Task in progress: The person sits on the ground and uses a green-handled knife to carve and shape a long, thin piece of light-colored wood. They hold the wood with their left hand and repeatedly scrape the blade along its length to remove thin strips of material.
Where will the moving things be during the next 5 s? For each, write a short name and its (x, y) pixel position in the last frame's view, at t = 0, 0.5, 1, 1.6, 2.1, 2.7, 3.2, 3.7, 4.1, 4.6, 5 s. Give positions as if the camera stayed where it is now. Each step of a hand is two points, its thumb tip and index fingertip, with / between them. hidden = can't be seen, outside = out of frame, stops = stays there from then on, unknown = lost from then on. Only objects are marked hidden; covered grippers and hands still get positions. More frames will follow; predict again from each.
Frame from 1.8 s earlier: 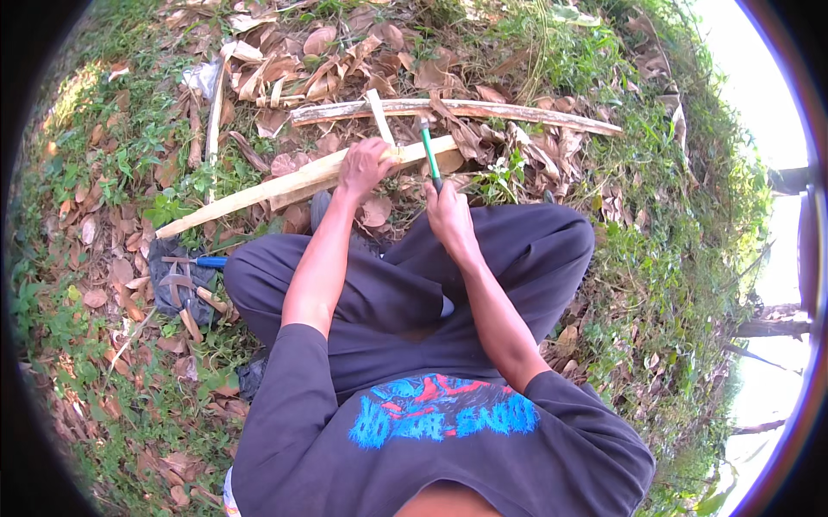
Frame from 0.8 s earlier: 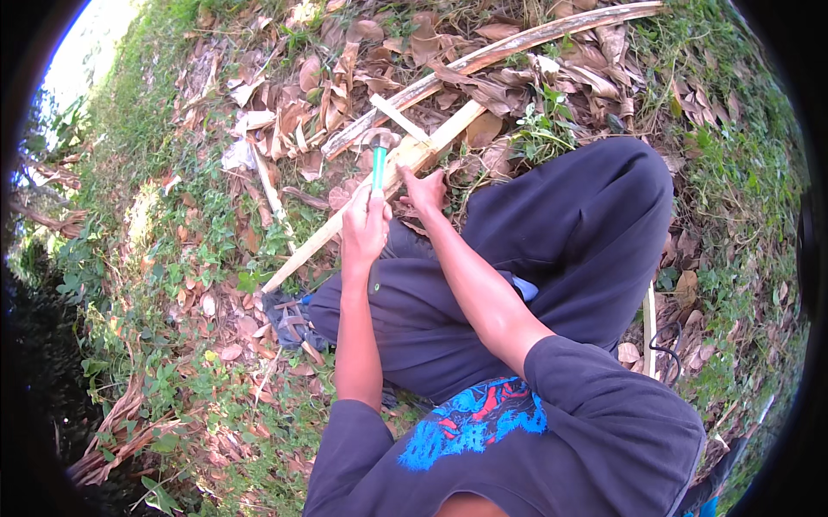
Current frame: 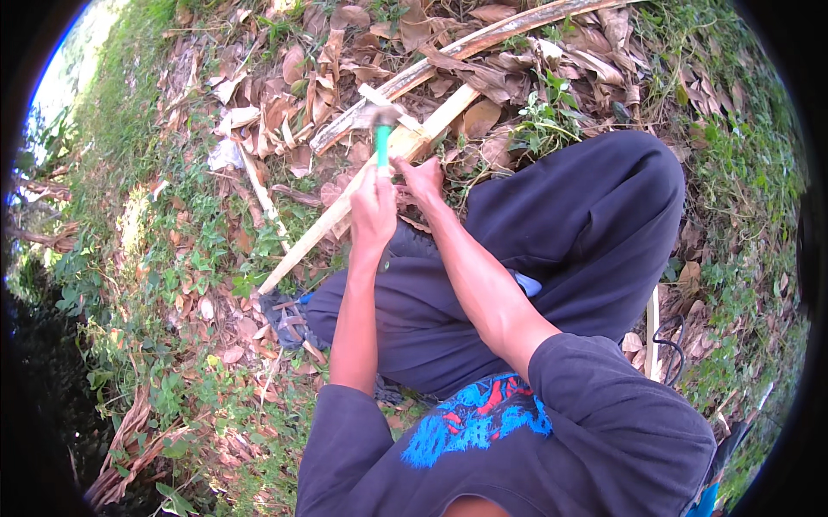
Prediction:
green-handled claw hammer: (383, 162) (356, 147) (332, 139) (341, 135) (358, 158) (333, 129) (375, 147) (347, 144) (320, 135) (373, 146) (331, 133)
long tapered pale wood strip: (339, 209) (329, 214) (361, 181) (370, 172) (326, 215) (363, 185) (332, 211) (327, 214) (357, 191) (329, 213) (363, 181)
left hand: (384, 171)/(390, 173) (359, 157)/(369, 163) (338, 150)/(354, 154) (347, 151)/(361, 161) (359, 170)/(371, 182) (335, 141)/(352, 155) (368, 156)/(375, 173) (352, 154)/(364, 170) (324, 147)/(343, 160) (368, 158)/(373, 173) (339, 146)/(352, 158)
right hand: (391, 159)/(411, 159) (397, 154)/(415, 158) (396, 154)/(415, 157) (400, 155)/(419, 156) (385, 147)/(426, 157) (393, 147)/(423, 151) (386, 150)/(424, 149) (388, 150)/(432, 144) (385, 152)/(434, 155) stops

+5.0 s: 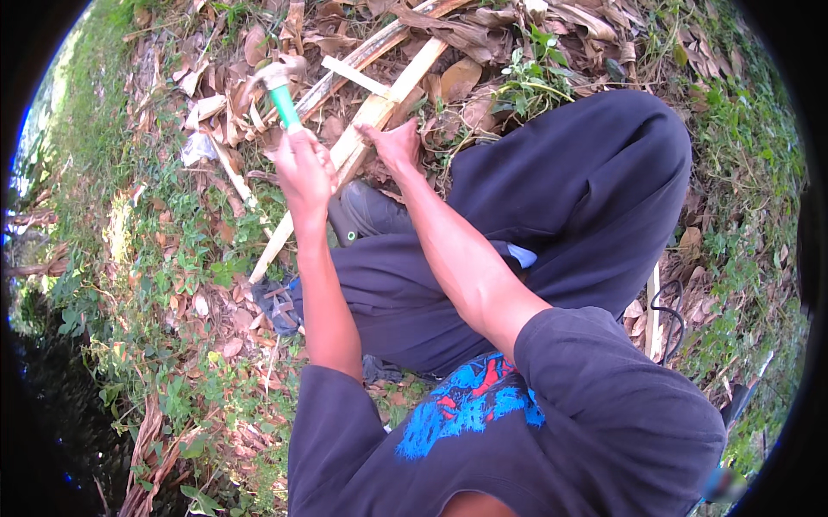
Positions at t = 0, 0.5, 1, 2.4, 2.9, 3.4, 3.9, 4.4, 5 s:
green-handled claw hammer: (291, 120) (347, 136) (261, 107) (234, 183) (234, 215) (298, 155) (359, 163) (415, 131) (455, 116)
long tapered pale wood strip: (336, 163) (308, 195) (319, 170) (279, 180) (284, 224) (286, 216) (315, 192) (299, 208) (302, 202)
left hand: (302, 133)/(317, 143) (351, 144)/(359, 161) (279, 114)/(300, 127) (266, 199)/(255, 182) (266, 235)/(253, 210) (322, 154)/(310, 156) (363, 172)/(360, 175) (391, 144)/(404, 131) (376, 110)/(365, 106)
right hand: (357, 129)/(407, 121) (357, 132)/(404, 125) (360, 129)/(409, 120) (300, 191)/(290, 154) (286, 236)/(284, 208) (331, 127)/(337, 111) (388, 110)/(399, 111) (407, 154)/(406, 165) (459, 143)/(475, 152)

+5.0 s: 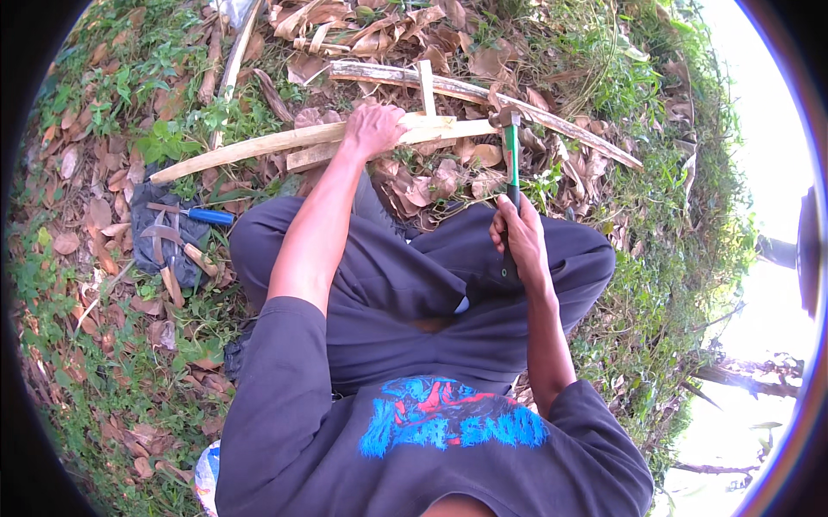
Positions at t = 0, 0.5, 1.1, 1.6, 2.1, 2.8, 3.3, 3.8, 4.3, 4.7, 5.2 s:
green-handled claw hammer: (512, 178) (502, 179) (493, 152) (479, 150) (495, 146) (480, 151) (477, 152) (479, 149) (477, 167) (476, 165) (492, 159)
right hand: (503, 195)/(501, 207) (493, 199)/(492, 201) (481, 169)/(489, 172) (464, 164)/(477, 169) (473, 162)/(483, 173) (475, 157)/(485, 169) (473, 162)/(487, 170) (472, 163)/(484, 173) (472, 169)/(479, 186) (468, 172)/(478, 185) (477, 171)/(481, 188)

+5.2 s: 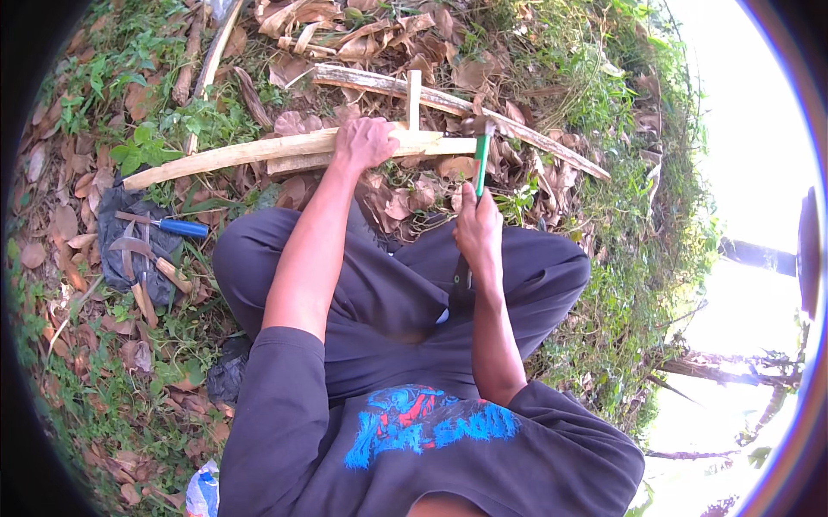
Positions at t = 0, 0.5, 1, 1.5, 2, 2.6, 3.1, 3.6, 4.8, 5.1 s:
green-handled claw hammer: (480, 178) (489, 164) (491, 172) (459, 185) (491, 169) (483, 197) (455, 187) (463, 182) (510, 168) (505, 165)
right hand: (466, 190)/(466, 205) (475, 171)/(475, 187) (469, 183)/(468, 198) (451, 192)/(455, 206) (475, 177)/(475, 193) (464, 210)/(464, 218) (459, 197)/(461, 214) (463, 185)/(465, 204) (497, 177)/(490, 201) (497, 174)/(492, 199)

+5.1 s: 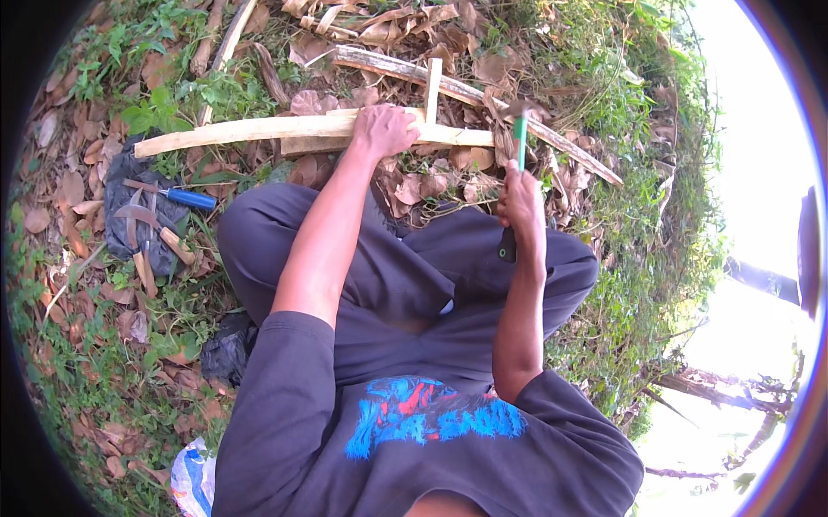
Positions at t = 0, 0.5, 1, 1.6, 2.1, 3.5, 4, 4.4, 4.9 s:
green-handled claw hammer: (520, 154) (522, 163) (517, 189) (518, 215) (511, 212) (468, 183) (460, 182) (474, 186) (466, 179)
long tapered pale wood strip: (295, 127) (293, 124) (298, 127) (303, 109) (296, 132) (279, 132) stops
short thick wooden plank: (386, 138) (386, 138) (386, 138) (394, 118) (370, 133) (357, 141) stops
left hand: (415, 127)/(409, 119) (414, 123)/(406, 118) (419, 132)/(418, 124) (391, 125)/(407, 98) (383, 143)/(390, 118) (387, 138)/(400, 120) stops
right hand: (512, 162)/(505, 187) (517, 171)/(506, 192) (511, 197)/(503, 218) (510, 222)/(499, 236) (505, 218)/(495, 234) (455, 198)/(455, 211) (452, 191)/(449, 208) (453, 191)/(449, 208) (447, 188)/(444, 205)

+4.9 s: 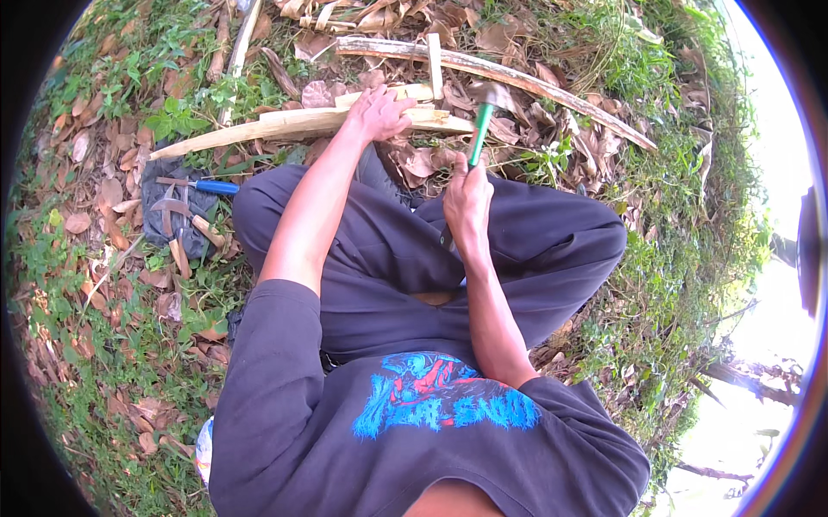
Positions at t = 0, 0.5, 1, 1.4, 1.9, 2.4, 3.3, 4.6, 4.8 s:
green-handled claw hammer: (476, 147) (462, 151) (476, 165) (475, 163) (468, 161) (481, 152) (461, 159) (472, 168) (477, 167)
right hand: (456, 158)/(457, 176) (453, 164)/(450, 183) (456, 170)/(458, 185) (456, 170)/(456, 186) (460, 165)/(458, 185) (470, 160)/(472, 180) (449, 168)/(453, 187) (459, 174)/(452, 193) (467, 172)/(457, 192)

